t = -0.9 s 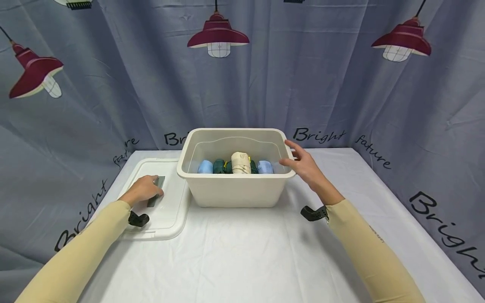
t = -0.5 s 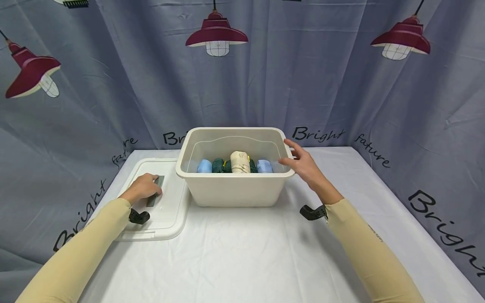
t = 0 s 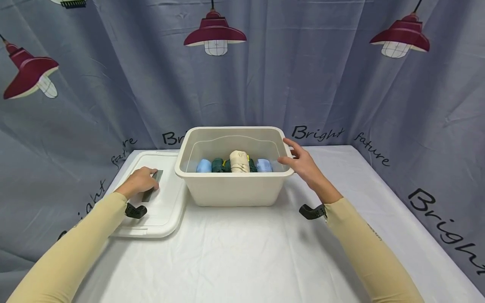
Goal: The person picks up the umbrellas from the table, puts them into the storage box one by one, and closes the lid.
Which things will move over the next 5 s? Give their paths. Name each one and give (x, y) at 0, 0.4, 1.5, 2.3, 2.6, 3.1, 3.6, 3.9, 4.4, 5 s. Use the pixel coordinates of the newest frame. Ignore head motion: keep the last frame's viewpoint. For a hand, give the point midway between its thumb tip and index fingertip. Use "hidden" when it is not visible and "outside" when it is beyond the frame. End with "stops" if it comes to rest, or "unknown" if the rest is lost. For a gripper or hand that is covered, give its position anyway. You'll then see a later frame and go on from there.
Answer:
white storage box lid with gray handle: (151, 188) (141, 175) (139, 146) (162, 135) (174, 134) (194, 137) (210, 140) (219, 141) (227, 143) (229, 145)
left hand: (161, 178) (151, 165) (150, 134) (174, 123) (186, 122) (208, 126) (224, 130) (232, 133) (239, 136) (241, 135)

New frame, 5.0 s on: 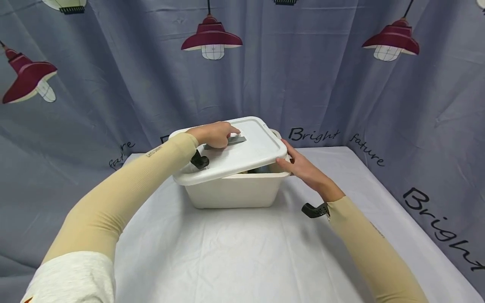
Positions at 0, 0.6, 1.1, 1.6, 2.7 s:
left hand: (238, 137) (233, 137) (196, 145) stops
right hand: (284, 147) (278, 143) (278, 142) (279, 143) (280, 157)

